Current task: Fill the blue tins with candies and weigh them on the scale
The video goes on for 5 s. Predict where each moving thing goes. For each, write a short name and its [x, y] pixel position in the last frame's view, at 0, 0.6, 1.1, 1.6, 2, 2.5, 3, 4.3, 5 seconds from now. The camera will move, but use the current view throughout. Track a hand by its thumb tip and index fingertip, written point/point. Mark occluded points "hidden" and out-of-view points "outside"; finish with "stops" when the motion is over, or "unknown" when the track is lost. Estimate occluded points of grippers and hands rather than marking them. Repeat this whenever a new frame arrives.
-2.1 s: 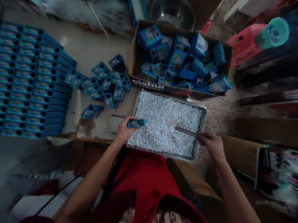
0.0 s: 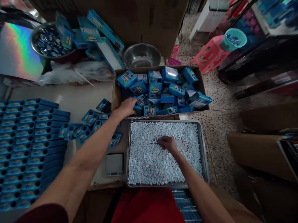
long narrow metal scoop: [159, 142] [167, 150] [160, 159] [174, 158] [176, 159] [160, 152] [161, 158] [157, 154] [183, 153]
blue candy tin: [137, 109] [126, 134] [142, 147] [145, 146] [142, 147] [135, 149] [140, 153] [136, 156] [135, 164]
left hand: [135, 111]/[136, 104] [126, 136]/[124, 132] [138, 147]/[139, 149] [140, 146]/[143, 146] [135, 150]/[139, 137] [132, 151]/[136, 146] [140, 156]/[141, 151] [137, 161]/[135, 155] [141, 170]/[135, 161]
right hand: [159, 141]/[161, 143] [182, 154]/[182, 154] [172, 160]/[174, 159] [191, 164]/[190, 164] [180, 162]/[180, 164] [172, 153]/[172, 154] [172, 159]/[174, 161] [168, 152]/[169, 149] [192, 157]/[194, 154]

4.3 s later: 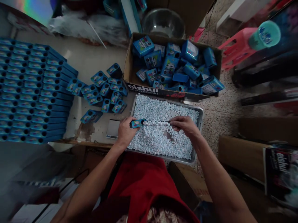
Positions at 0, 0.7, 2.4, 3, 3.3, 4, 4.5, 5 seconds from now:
long narrow metal scoop: [158, 123] [182, 129] [178, 146] [158, 129] [161, 130] [162, 121] [157, 123] [172, 123]
blue candy tin: [137, 123] [136, 129] [88, 130] [97, 110] stops
blue candy tin: [143, 46] [143, 46] [143, 46] [143, 46] [148, 46] [141, 115] [144, 119] [136, 121]
left hand: [138, 127]/[137, 121] [140, 134]/[136, 126] [91, 129]/[83, 129] [128, 77]/[126, 73] [150, 56]/[147, 34] [140, 123]/[142, 105] [149, 126]/[144, 112] [136, 124]/[133, 118]
right hand: [170, 122]/[170, 122] [190, 132]/[191, 132] [187, 148]/[187, 147] [165, 129]/[164, 132] [171, 133]/[170, 136] [176, 122]/[175, 123] [165, 123]/[162, 125] [178, 124]/[179, 125]

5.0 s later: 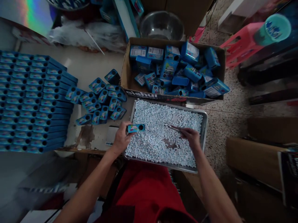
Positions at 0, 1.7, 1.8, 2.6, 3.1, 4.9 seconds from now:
long narrow metal scoop: [174, 128] hidden [156, 129] [148, 138] hidden [158, 138]
blue candy tin: [136, 128] [127, 132] [125, 131] [133, 131] [94, 137] [89, 133]
left hand: [135, 131]/[132, 125] [125, 137]/[123, 131] [125, 135]/[122, 129] [133, 138]/[130, 131] [94, 141]/[86, 137] [101, 122]/[94, 118]

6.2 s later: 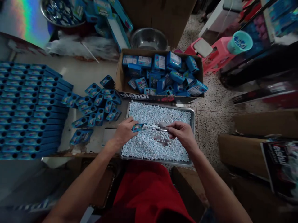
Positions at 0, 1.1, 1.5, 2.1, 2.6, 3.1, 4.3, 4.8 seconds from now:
long narrow metal scoop: [156, 128] [151, 121] [150, 127] [171, 130] [147, 127] [148, 132] [151, 132] [158, 125]
blue candy tin: [138, 128] [126, 134] [132, 132] [128, 138] [123, 140] [135, 136] [135, 135] [111, 143]
left hand: [135, 130]/[139, 125] [127, 137]/[125, 134] [132, 135]/[131, 131] [129, 140]/[127, 136] [125, 142]/[123, 138] [134, 139]/[133, 134] [135, 139]/[134, 132] [113, 145]/[106, 142]
right hand: [165, 128]/[166, 129] [152, 120]/[154, 121] [161, 125]/[162, 124] [176, 130]/[178, 130] [154, 128]/[155, 128] [157, 131]/[157, 131] [160, 130]/[161, 130] [168, 130]/[169, 128]

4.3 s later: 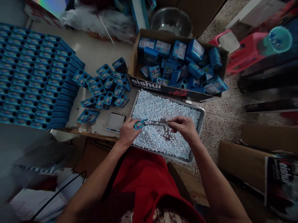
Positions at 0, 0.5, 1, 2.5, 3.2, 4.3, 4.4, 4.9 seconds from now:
long narrow metal scoop: [158, 123] [166, 117] [169, 128] [148, 141] [176, 125] [185, 138] [182, 136] [180, 136]
blue candy tin: [141, 124] [118, 126] [92, 124] stops
blue candy tin: [155, 72] [155, 72] [155, 72] [155, 72] [155, 72] [145, 71] [147, 74] [147, 100]
left hand: [140, 127]/[140, 121] [118, 129]/[112, 125] [95, 125]/[80, 126] [145, 133]/[146, 124] [174, 84]/[177, 82] [157, 70]/[151, 62] [158, 80]/[156, 65] [156, 101]/[157, 91]
right hand: [168, 123]/[168, 123] [177, 124]/[178, 123] [173, 136]/[173, 137] [153, 148]/[152, 149] [174, 134]/[173, 138] [181, 147]/[180, 147] [179, 145]/[178, 144] [179, 146]/[177, 145]

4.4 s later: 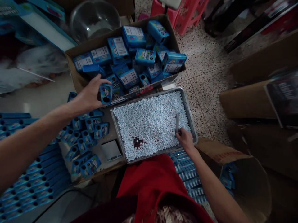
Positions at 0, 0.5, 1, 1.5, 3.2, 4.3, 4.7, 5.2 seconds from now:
long narrow metal scoop: [177, 123] [176, 125] [160, 124] [153, 126] [161, 123] [170, 123] [162, 122] [153, 128]
blue candy tin: [106, 94] [121, 119] [146, 119] [134, 117] [141, 118] [141, 121] [148, 116] [140, 120]
left hand: [113, 100]/[104, 83] [125, 121]/[120, 111] [150, 120]/[144, 116] [131, 121]/[133, 115] [142, 121]/[139, 115] [142, 124]/[137, 119] [151, 119]/[145, 115] [139, 124]/[137, 118]
right hand: [179, 134]/[178, 133] [180, 135]/[177, 134] [162, 131]/[161, 129] [163, 137]/[164, 138] [165, 136]/[162, 133] [174, 132]/[173, 131] [164, 131]/[162, 131] [165, 138]/[163, 137]

